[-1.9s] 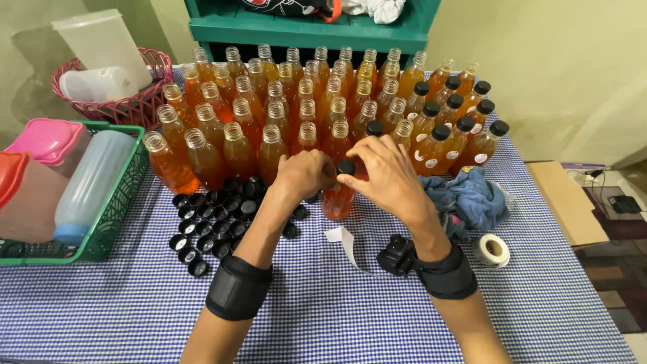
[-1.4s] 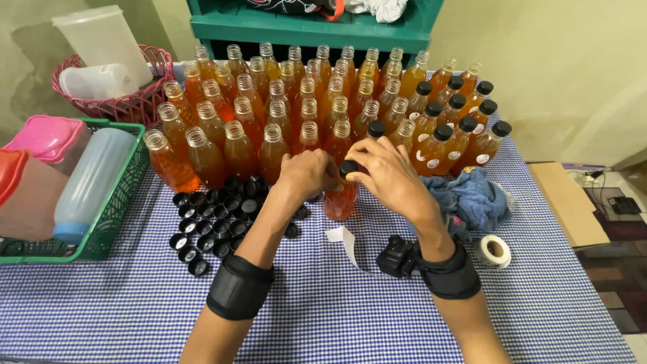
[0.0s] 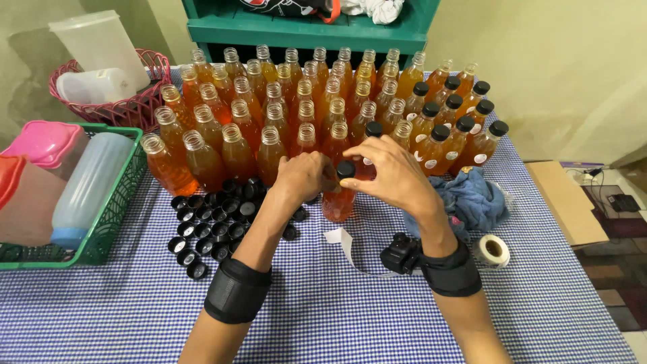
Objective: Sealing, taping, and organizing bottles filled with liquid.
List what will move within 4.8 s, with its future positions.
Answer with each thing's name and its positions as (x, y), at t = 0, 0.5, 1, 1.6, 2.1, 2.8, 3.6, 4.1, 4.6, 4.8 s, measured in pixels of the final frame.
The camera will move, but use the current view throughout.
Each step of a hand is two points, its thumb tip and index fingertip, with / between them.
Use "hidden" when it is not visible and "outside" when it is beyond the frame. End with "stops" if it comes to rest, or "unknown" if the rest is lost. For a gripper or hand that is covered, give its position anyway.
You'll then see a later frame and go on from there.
right hand: (346, 184)/(344, 151) (347, 180)/(344, 159) (350, 181)/(342, 163) (349, 182)/(343, 164) (346, 180)/(342, 161) (338, 180)/(351, 163) (348, 182)/(348, 159) (345, 184)/(345, 160) (345, 187)/(348, 152) (347, 183)/(346, 161)

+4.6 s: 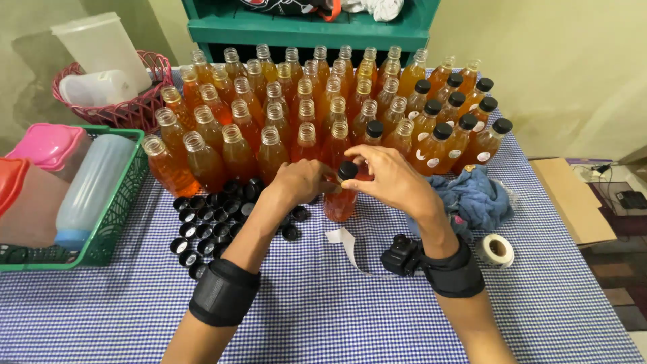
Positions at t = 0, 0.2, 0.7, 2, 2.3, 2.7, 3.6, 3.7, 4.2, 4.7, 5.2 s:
right hand: (345, 184)/(348, 150) (347, 181)/(346, 158) (346, 183)/(341, 148) (352, 176)/(343, 157) (347, 181)/(338, 159) (341, 177)/(351, 156) (346, 177)/(357, 159) (344, 177)/(361, 161) (347, 177)/(350, 155) (346, 182)/(348, 155) (343, 181)/(356, 160)

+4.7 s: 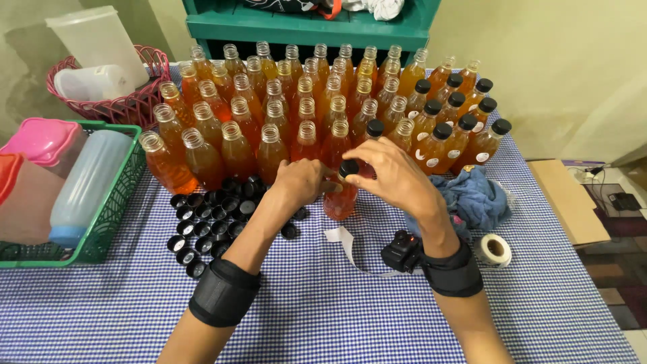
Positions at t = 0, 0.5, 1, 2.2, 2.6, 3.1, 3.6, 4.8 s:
white sticker backing strip: (348, 248) (348, 248) (348, 248) (348, 248) (348, 248) (348, 248) (348, 248) (424, 268)
left hand: (338, 188)/(321, 179) (336, 190)/(318, 184) (337, 189)/(328, 181) (338, 190)/(333, 183) (336, 192)/(329, 187) (350, 243)/(333, 231) (410, 282)/(407, 259) (412, 284)/(408, 270)
right hand: (346, 182)/(349, 155) (343, 181)/(356, 160) (345, 180)/(351, 157) (348, 183)/(349, 161) (351, 184)/(351, 158) (408, 203)/(412, 162) (472, 281)/(465, 257) (446, 280)/(444, 269)

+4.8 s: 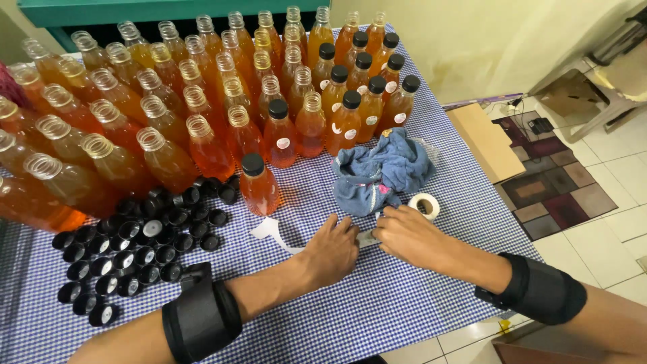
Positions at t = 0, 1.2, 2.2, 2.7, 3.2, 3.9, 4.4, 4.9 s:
small round white sticker: hidden hidden hidden hidden (291, 212) (279, 211) (278, 195) (273, 199)
white sticker backing strip: (362, 240) (364, 242) (366, 239) (325, 254) stops
left hand: (351, 260)/(347, 246) (342, 281)/(363, 246) (341, 289)/(359, 247) (326, 242)/(328, 235) (287, 216)/(287, 215) (273, 222)/(270, 216) (241, 202)/(231, 165) (245, 197)/(237, 166)
right hand: (384, 247)/(381, 236) (377, 242)/(380, 233) (382, 227)/(388, 225) (358, 215)/(361, 208) (300, 227)/(295, 216) (287, 217)/(290, 207) (288, 198)/(292, 191) (286, 211)/(285, 197)

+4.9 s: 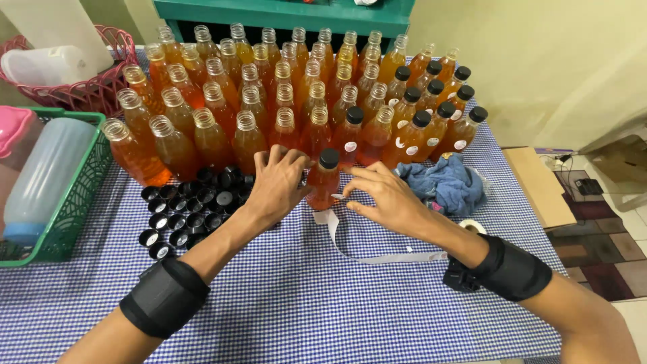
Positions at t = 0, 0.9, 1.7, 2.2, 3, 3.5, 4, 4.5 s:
small round white sticker: (338, 196) (334, 194) (330, 193) (326, 191) (330, 190) (330, 191) (331, 190) (323, 186)
crumpled blue cloth: (443, 185) (443, 185) (443, 185) (443, 185) (443, 185) (432, 200) (391, 204) (386, 199)
left hand: (310, 191)/(310, 162) (309, 194)/(304, 170) (317, 202)/(307, 168) (322, 195)/(310, 165) (328, 194)/(309, 167) (332, 178)/(323, 152) (332, 173)/(323, 156) (327, 169)/(320, 153)
right hand: (348, 209)/(348, 197) (347, 214)/(341, 195) (337, 201)/(338, 192) (335, 197)/(339, 188) (356, 181)/(358, 160) (402, 189)/(400, 173) (353, 180)/(356, 172) (355, 192)/(357, 186)

